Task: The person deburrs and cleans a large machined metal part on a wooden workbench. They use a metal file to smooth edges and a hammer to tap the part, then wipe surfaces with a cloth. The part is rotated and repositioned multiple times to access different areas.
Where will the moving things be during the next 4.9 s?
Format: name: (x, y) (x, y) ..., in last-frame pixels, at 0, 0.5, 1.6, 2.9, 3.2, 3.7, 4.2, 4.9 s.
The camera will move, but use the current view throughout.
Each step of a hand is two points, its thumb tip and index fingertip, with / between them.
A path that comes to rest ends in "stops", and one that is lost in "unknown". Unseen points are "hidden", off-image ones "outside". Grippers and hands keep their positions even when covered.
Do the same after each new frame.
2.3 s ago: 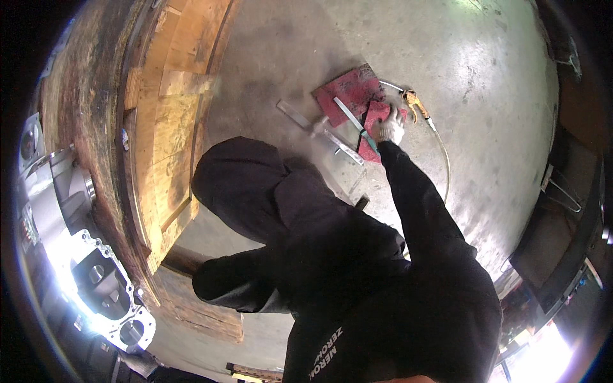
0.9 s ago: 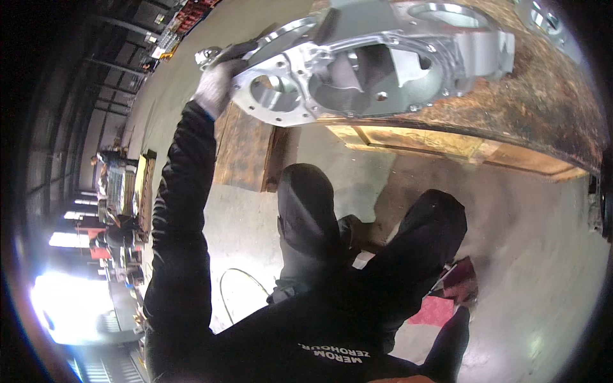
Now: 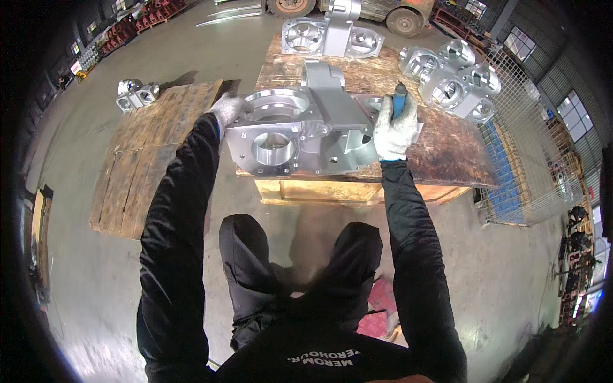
large machined metal housing: (311, 129) (315, 125) (324, 120) (320, 124) (317, 123) (320, 119) (315, 141) (318, 151)
blue-handled deburring tool: (399, 100) (391, 88) (340, 190) (296, 188) (287, 188) (291, 179) (310, 154) (334, 174)
left hand: (250, 109)/(249, 107) (252, 127)/(246, 115) (255, 119)/(249, 102) (264, 122)/(249, 105) (264, 123)/(249, 106) (263, 122)/(251, 108) (260, 114)/(249, 101) (254, 121)/(241, 101)
right hand: (388, 100)/(402, 92) (380, 90)/(391, 81) (331, 194)/(340, 172) (289, 188)/(296, 192) (277, 186)/(286, 194) (274, 177)/(280, 192) (305, 164)/(313, 156) (327, 179)/(332, 170)

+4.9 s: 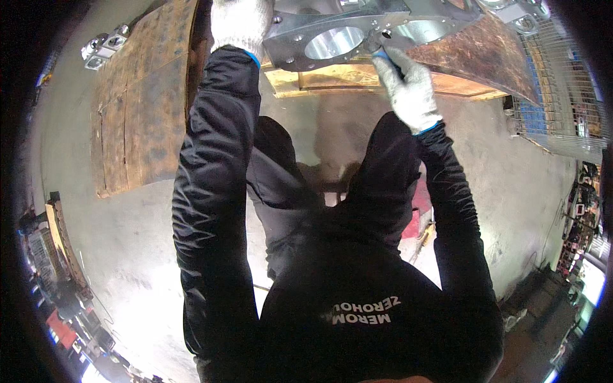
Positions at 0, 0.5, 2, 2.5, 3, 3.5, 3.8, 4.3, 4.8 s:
large machined metal housing: (359, 27) outside outside outside (328, 7) (329, 10) outside outside outside
blue-handled deburring tool: (383, 56) (344, 78) outside hidden hidden hidden hidden hidden (390, 43)
left hand: outside outside (287, 19)/(259, 17) (295, 22)/(261, 16) (315, 44)/(254, 12) (317, 44)/(250, 12) (310, 46)/(235, 8) (307, 52)/(247, 4) (260, 5)/(245, 12)
right hand: (377, 63)/(379, 52) (340, 76)/(340, 65) outside outside outside outside (289, 6)/outside (345, 31)/(334, 3) (382, 41)/(386, 34)

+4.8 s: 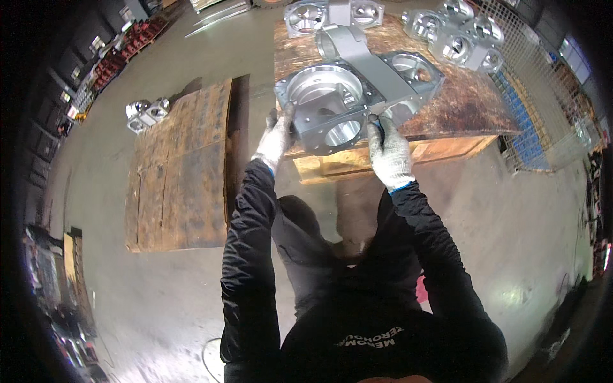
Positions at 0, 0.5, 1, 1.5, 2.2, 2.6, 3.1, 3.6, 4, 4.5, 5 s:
large machined metal housing: (356, 91) (355, 94) (353, 103) (352, 102) (357, 96) (361, 93) (360, 89) (352, 91) (375, 80) (366, 94) (376, 88)
blue-handled deburring tool: (377, 126) (370, 128) (360, 130) (346, 136) (341, 166) (338, 181) (444, 64) (415, 48) (448, 83) (452, 111) (447, 134)
left hand: (289, 107)/(276, 110) (290, 113)/(290, 98) (291, 108)/(292, 98) (292, 108)/(293, 98) (288, 111)/(292, 100) (302, 123)/(298, 105) (274, 121)/(272, 118) (262, 97)/(277, 99) (274, 67)/(270, 89) (262, 130)/(264, 121) (310, 113)/(290, 80)
right hand: (371, 126)/(374, 120) (363, 128)/(366, 120) (354, 129)/(361, 126) (337, 136)/(345, 132) (298, 160)/(306, 160) (337, 186)/(336, 176) (433, 62)/(435, 66) (408, 50)/(413, 59) (441, 76)/(443, 81) (444, 103)/(441, 103) (437, 123)/(442, 120)

